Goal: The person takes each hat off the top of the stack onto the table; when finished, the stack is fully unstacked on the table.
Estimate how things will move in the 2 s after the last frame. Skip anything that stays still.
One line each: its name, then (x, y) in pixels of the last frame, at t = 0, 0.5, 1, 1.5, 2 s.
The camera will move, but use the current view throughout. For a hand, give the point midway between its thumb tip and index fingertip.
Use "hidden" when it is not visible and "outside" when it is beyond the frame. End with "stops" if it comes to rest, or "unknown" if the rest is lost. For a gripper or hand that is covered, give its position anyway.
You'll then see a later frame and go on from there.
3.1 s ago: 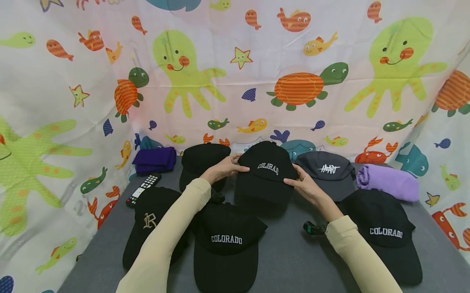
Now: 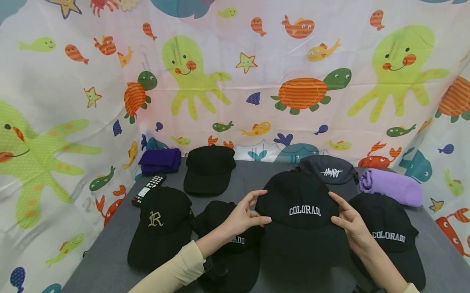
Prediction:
black COLORADO baseball cap: (302, 216) (313, 241) (312, 248) (309, 250) (307, 250)
left hand: (270, 203) (281, 227) (281, 239) (274, 240) (270, 246)
right hand: (329, 203) (339, 226) (338, 236) (333, 242) (334, 246)

